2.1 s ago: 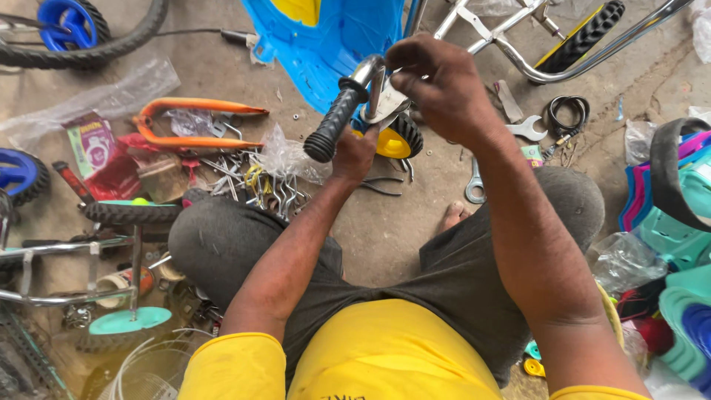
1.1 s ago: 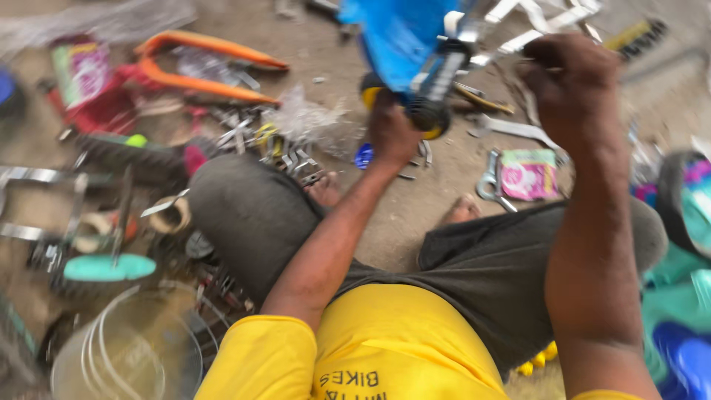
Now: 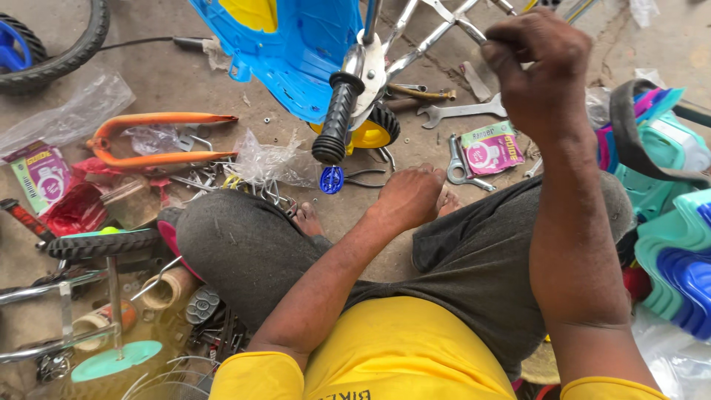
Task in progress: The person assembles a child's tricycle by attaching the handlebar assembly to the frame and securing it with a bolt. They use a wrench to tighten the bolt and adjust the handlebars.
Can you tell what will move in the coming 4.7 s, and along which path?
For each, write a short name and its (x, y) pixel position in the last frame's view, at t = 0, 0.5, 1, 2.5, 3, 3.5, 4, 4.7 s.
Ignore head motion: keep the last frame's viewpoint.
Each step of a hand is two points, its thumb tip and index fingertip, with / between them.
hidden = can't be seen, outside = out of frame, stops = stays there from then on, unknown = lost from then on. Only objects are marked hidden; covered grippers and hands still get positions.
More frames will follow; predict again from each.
left hand: (448, 200)/(434, 185) (423, 184)/(418, 168) (427, 190)/(422, 174) (371, 120)/(327, 97) (369, 117)/(352, 101) (368, 118)/(353, 113) (359, 115)/(343, 104) (362, 117)/(340, 111)
right hand: (494, 44)/(494, 41) (406, 104)/(398, 89) (364, 116)/(367, 89) (381, 93)/(379, 67) (338, 131)/(334, 68) (402, 92)/(403, 54) (425, 64)/(431, 43) (434, 59)/(437, 43)

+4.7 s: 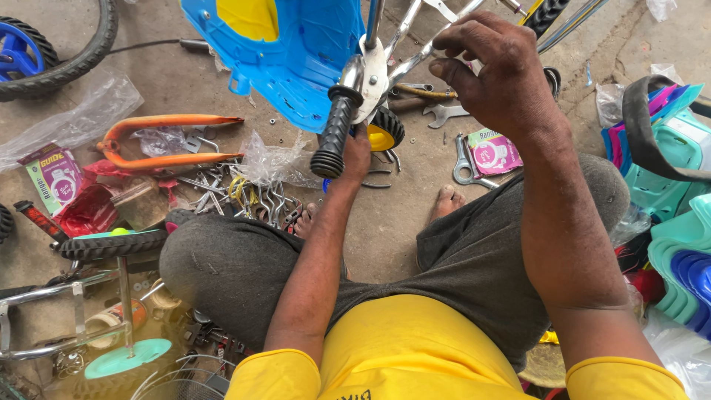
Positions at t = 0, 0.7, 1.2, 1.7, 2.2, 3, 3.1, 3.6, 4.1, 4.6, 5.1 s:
child's tricycle with blue and yellow seat: (364, 58) (367, 63) (579, 96) stops
left hand: (366, 120)/(344, 113) (369, 135)/(341, 131) (476, 153)/(465, 157) (668, 236)/(656, 228) outside outside outside outside outside outside outside
right hand: (437, 64)/(440, 48) (427, 65)/(431, 51) (511, 88)/(527, 72) outside outside outside outside outside outside outside outside

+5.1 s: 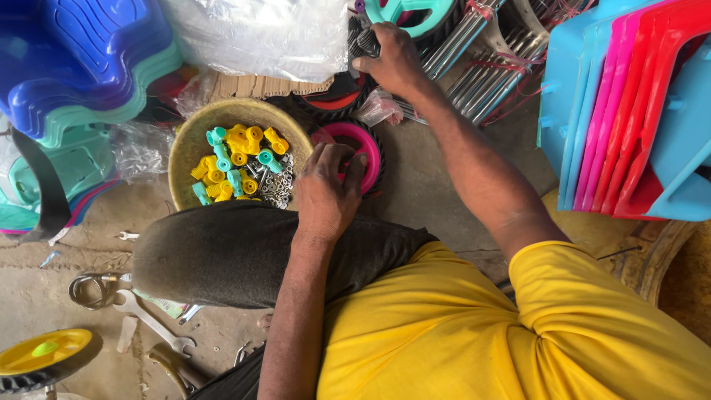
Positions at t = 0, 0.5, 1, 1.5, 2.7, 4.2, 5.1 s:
chrome handlebar with black grips and white brackets: hidden hidden hidden hidden hidden (528, 10) outside
left hand: (362, 156)/(351, 155) (364, 160)/(351, 159) (342, 158)/(331, 157) (345, 158)/(334, 157) (353, 166)/(339, 164) (337, 181)/(323, 181) outside
right hand: (354, 60)/(368, 35) outside outside outside (413, 82)/(400, 53) outside outside

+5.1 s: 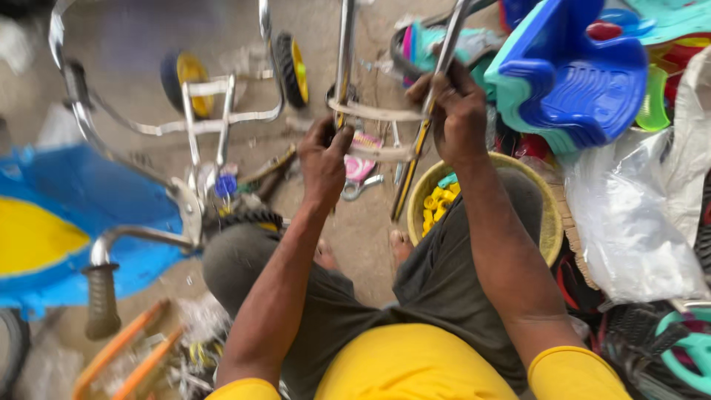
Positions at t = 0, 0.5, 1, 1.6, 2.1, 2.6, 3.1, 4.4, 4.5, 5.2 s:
chrome handlebar with black grips and white brackets: (378, 111) (371, 137) (358, 144) (379, 151) (382, 147) (361, 150) (356, 150) (284, 188) (276, 197) (273, 197)
left hand: (354, 126)/(351, 115) (343, 144)/(341, 132) (331, 151)/(326, 138) (391, 200)/(384, 184) (394, 205)/(383, 179) (340, 161)/(341, 159) (330, 154)/(326, 141) (274, 185)/(266, 182) (255, 196)/(262, 195) (262, 201)/(275, 199)
right hand: (448, 69)/(440, 44) (408, 104)/(410, 83) (393, 114)/(393, 91) (377, 102)/(373, 88) (381, 97)/(384, 84) (389, 99)/(400, 97) (382, 114)/(391, 104) (273, 196)/(273, 181) (269, 205)/(272, 191) (267, 212)/(270, 199)

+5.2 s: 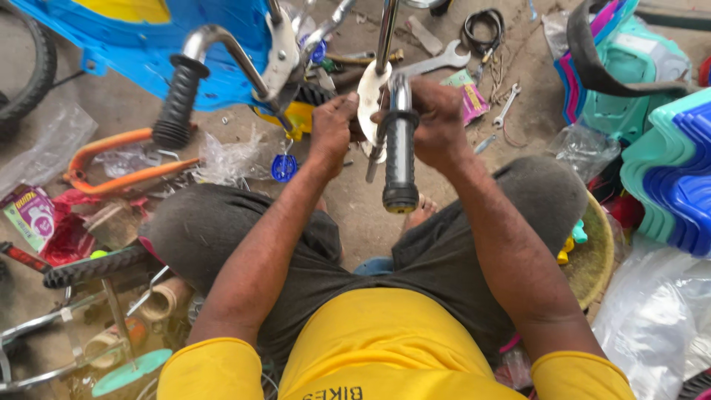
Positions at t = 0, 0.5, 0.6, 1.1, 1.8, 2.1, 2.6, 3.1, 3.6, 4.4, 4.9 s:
child's tricycle with blue and yellow seat: (272, 44) (272, 44) (272, 44) (272, 44) (272, 44) (272, 44) (272, 44) (272, 44) (266, 49) (233, 68) (246, 49)
chrome handlebar with black grips and white brackets: (375, 100) (360, 85) (358, 89) (372, 123) (375, 123) (374, 120) (373, 121) (359, 129) (369, 132) (395, 134) (375, 133)
left hand: (354, 93)/(365, 99) (352, 86)/(361, 84) (356, 93)/(361, 87) (366, 129)/(366, 126) (369, 137)/(366, 129) (374, 146)/(367, 137) (365, 158)/(356, 146) (344, 176)/(343, 170) (255, 113)/(252, 103) (335, 137)/(310, 112) (297, 152)/(264, 142)
right hand: (372, 116)/(384, 103) (374, 116)/(377, 97) (371, 124)/(371, 101) (407, 123)/(402, 109) (412, 74)/(425, 49) (398, 45)/(412, 29) (393, 11)/(383, 32) (385, 16)/(373, 36) (417, 17)/(400, 36) (431, 32)/(413, 48) (415, 20)/(400, 35)

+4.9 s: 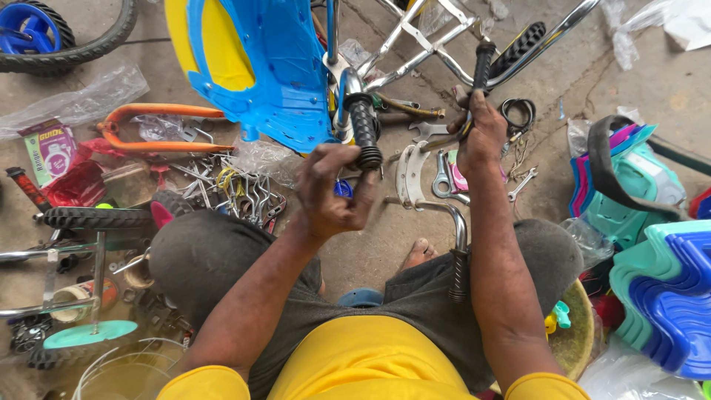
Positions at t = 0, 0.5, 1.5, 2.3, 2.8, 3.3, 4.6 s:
child's tricycle with blue and yellow seat: (339, 72) (332, 89) stops
chrome handlebar with black grips and white brackets: (416, 173) (406, 172) (410, 176) (410, 169) (411, 168) (417, 172) (453, 179)
left hand: (368, 168)/(353, 151) (365, 194)/(359, 192) (383, 216)/(377, 206) (412, 230)/(404, 191) (411, 210)/(399, 187) (399, 184)/(394, 175) (436, 197)/(434, 185)
right hand: (480, 92)/(463, 100) (462, 81)/(447, 92) (462, 102)/(456, 105) (455, 100)/(452, 100) (458, 101)/(453, 106) (472, 118)/(468, 120) (547, 169)/(578, 157)

